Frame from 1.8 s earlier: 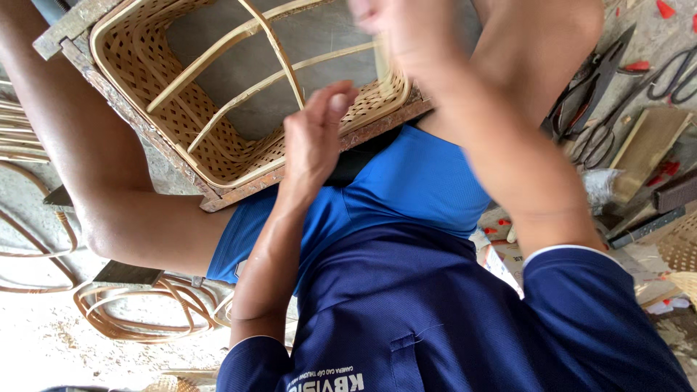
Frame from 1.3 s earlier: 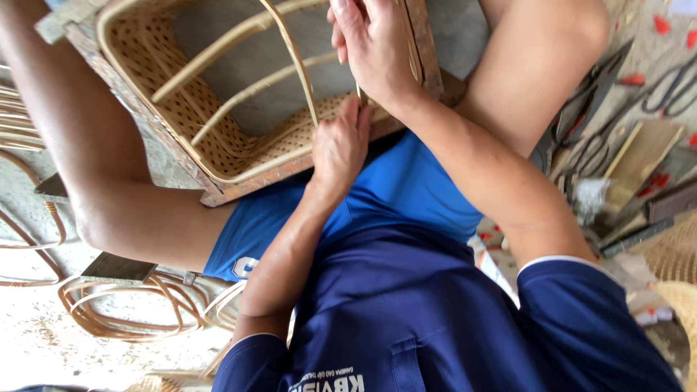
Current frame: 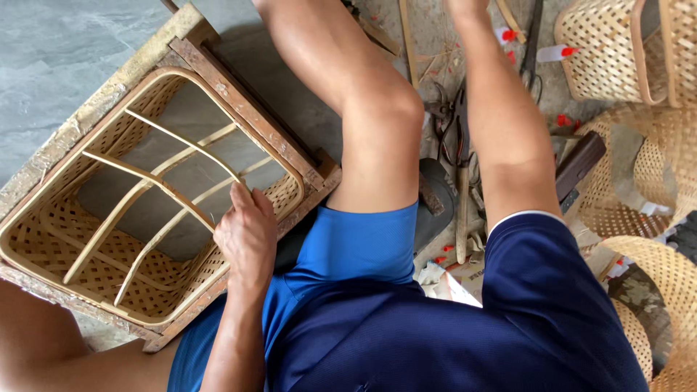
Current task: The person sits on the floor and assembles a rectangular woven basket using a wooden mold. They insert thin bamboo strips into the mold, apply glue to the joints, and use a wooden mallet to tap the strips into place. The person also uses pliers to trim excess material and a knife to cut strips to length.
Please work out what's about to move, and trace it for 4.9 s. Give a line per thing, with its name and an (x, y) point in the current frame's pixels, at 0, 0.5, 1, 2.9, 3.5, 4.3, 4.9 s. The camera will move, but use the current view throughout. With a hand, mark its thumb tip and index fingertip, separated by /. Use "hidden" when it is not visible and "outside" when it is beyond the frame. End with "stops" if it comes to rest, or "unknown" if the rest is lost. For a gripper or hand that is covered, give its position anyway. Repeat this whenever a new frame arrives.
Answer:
wooden mold with woven basket: (153, 196) (153, 196) (193, 183) (172, 189) (158, 183) (173, 145) (153, 144)
dark wooden mallet bar: hidden hidden hidden hidden hidden (175, 63) (95, 117)
thin bamboo rib: (187, 142) (211, 158) stops
thin bamboo rib: hidden hidden (191, 222) (106, 202) stops
left hand: (256, 189)/(241, 189) (173, 264)/(173, 254) (235, 267)/(205, 253) (127, 307)/(113, 291) (114, 304)/(115, 290) (124, 253)/(95, 234) (126, 252)/(89, 234)

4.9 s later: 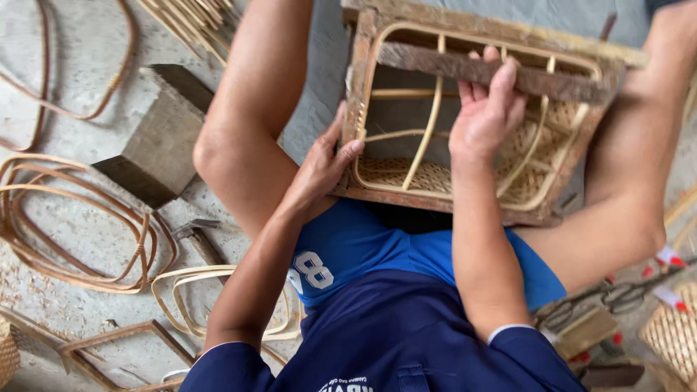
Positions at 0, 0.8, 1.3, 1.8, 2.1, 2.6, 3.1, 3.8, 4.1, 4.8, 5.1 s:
wooden mold with woven basket: (474, 114) (439, 121) stops
dark wooden mallet bar: (492, 73) (511, 184) (446, 169) (500, 166) (521, 149) (534, 150) (509, 183) (664, 193) (686, 132) outside outside
short bamboo strip: hidden (237, 221) (250, 202) (193, 223) (162, 158) (435, 119) hidden hidden hidden hidden hidden
flat bamboo strip: hidden hidden hidden hidden hidden hidden hidden hidden hidden outside (668, 78)
left hand: (361, 142)/(345, 101) (215, 218)/(218, 214) (254, 197)/(247, 205) (169, 219)/(165, 211) (174, 176)/(178, 162) (463, 129)/(503, 102) (370, 99)/(377, 95) outside outside outside (555, 68)/(552, 22)
right hand: (510, 70)/(505, 62) (532, 176)/(513, 159) (450, 222)/(446, 200) (497, 175)/(489, 158) (504, 191)/(497, 166) (497, 189)/(499, 168) (492, 230)/(506, 204) (642, 191)/(662, 199) (680, 119)/outside outside (658, 153)/(687, 134)

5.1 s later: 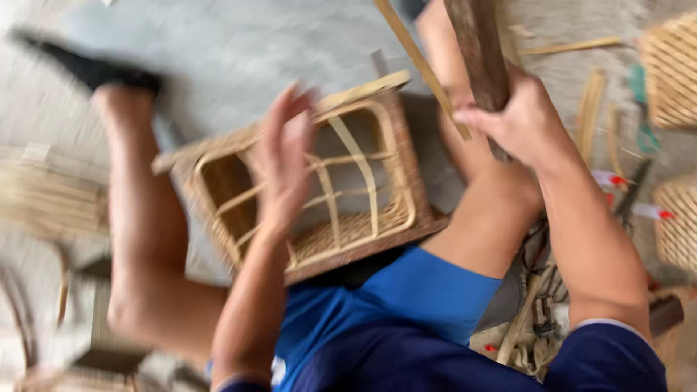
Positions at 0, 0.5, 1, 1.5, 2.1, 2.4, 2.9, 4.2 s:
dark wooden mallet bar: (479, 60) (411, 141) (404, 140) (403, 139) (372, 162) (367, 162) (375, 161) (524, 150)
flat bamboo strip: (419, 63) (290, 138) (285, 135) (289, 139) (285, 135) (287, 132) (287, 130) hidden
left hand: (302, 121)/(284, 92) (338, 124)/(320, 128) (331, 125)/(314, 127) (335, 128)/(317, 130) (331, 123)/(316, 125) (332, 121)/(317, 122) (332, 120)/(317, 120) (512, 161)/(503, 124)
right hand: (460, 115)/(469, 89) (395, 170)/(400, 146) (393, 170)/(419, 128) (394, 170)/(418, 129) (379, 171)/(394, 144) (370, 177)/(390, 139) (384, 168)/(389, 156) (515, 170)/(526, 157)

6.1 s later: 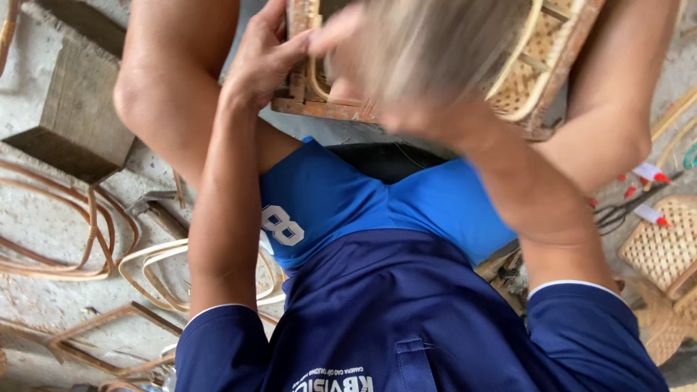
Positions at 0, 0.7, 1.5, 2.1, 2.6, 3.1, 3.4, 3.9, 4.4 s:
wooden mold with woven basket: (436, 38) (430, 18) (403, 20) (414, 25) (430, 53) (444, 35) (440, 31) (443, 33) (430, 46)
dark wooden mallet bar: (436, 49) (336, 156) (574, 199) (577, 192) hidden hidden hidden hidden hidden
white glue bottle with red nozzle: (649, 172) (649, 172) (649, 172) outside (619, 109) (405, 112) (403, 113) (425, 121) (434, 130)
left hand: (321, 33)/outside (301, 52)/outside (252, 58)/(250, 12) (275, 54)/(266, 21) (298, 49)/(295, 33) (309, 53)/(300, 33) (309, 48)/(299, 48) (304, 52)/(298, 54) (303, 51)/(295, 55)
right hand: (341, 85)/(330, 34) (359, 160)/(373, 124) (582, 187)/(587, 194) outside (591, 120)/(631, 97) (394, 126)/(404, 92) (393, 124)/(406, 94) (416, 128)/(426, 103) (426, 136)/(436, 112)

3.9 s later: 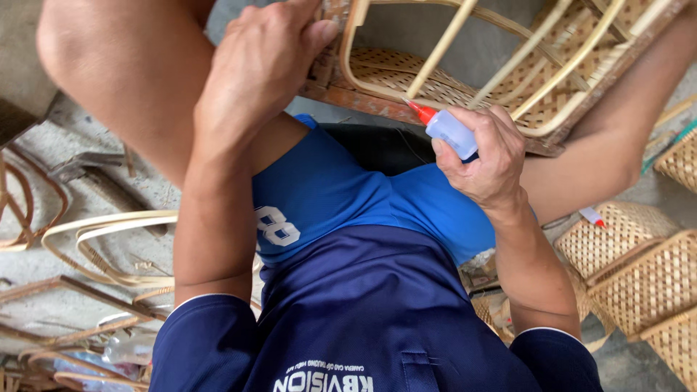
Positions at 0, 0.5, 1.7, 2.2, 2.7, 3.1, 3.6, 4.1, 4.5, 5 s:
wooden mold with woven basket: (495, 38) (473, 50) (442, 60) (425, 58) (398, 54) outside outside outside (496, 5) (470, 9)
white glue bottle with red nozzle: (448, 131) (454, 140) (530, 165) (555, 177) (573, 182) (618, 9) outside outside outside outside
left hand: (324, 24)/(313, 23) (325, 24)/(311, 24) (318, 47)/(308, 23) (309, 44)/(319, 27) (262, 57)/(263, 63) (313, 34)/(304, 44) (329, 20)/outside (328, 12)/outside (326, 19)/outside (320, 24)/outside
right hand: (433, 133)/(453, 110) (440, 141)/(459, 120) (514, 170)/(532, 151) (539, 182)/(559, 163) (561, 187)/(580, 172) (602, 31)/outside outside outside outside outside

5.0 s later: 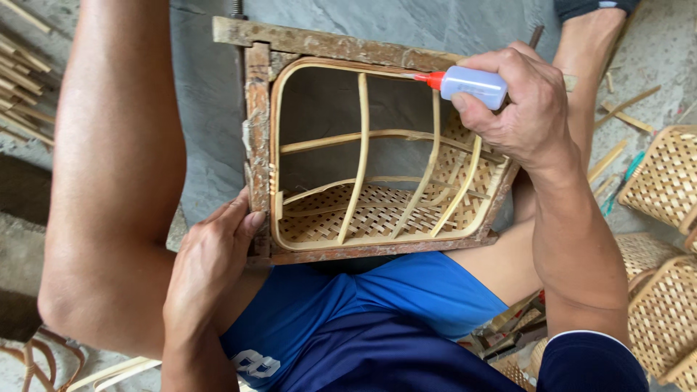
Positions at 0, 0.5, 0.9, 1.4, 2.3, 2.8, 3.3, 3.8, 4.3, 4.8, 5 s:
wooden mold with woven basket: (381, 152) (367, 163) (353, 164) (338, 162) (317, 153) (382, 172) (426, 202) (395, 176) stops
white glue bottle with red nozzle: (468, 86) (515, 103) (541, 108) (573, 119) (602, 161) (585, 209) (589, 211) (595, 214) (601, 218) hidden hidden
metal cutting pliers: hidden hidden hidden hidden hidden hidden (501, 255) (501, 248) (624, 284) (536, 163) (540, 151)
left hand: (257, 212)/(250, 188) (254, 219)/(247, 189) (249, 222)/(240, 196) (235, 227)/(223, 212) (221, 207)/(209, 199) (626, 185)/(664, 144) (642, 206)/(675, 180) (528, 226)/(513, 190) (480, 261)/(483, 241) (491, 205)/(489, 211) (508, 195)/(515, 211)
right hand: (453, 92)/(469, 70) (504, 109)/(523, 89) (527, 114)/(550, 94) (563, 124)/(583, 110) (608, 171)/(605, 147) (579, 205)/(597, 203) (531, 238)/(533, 239) (486, 242)/(493, 252) (602, 277)/(604, 285) (551, 158)/(553, 175) (557, 146)/(559, 163)

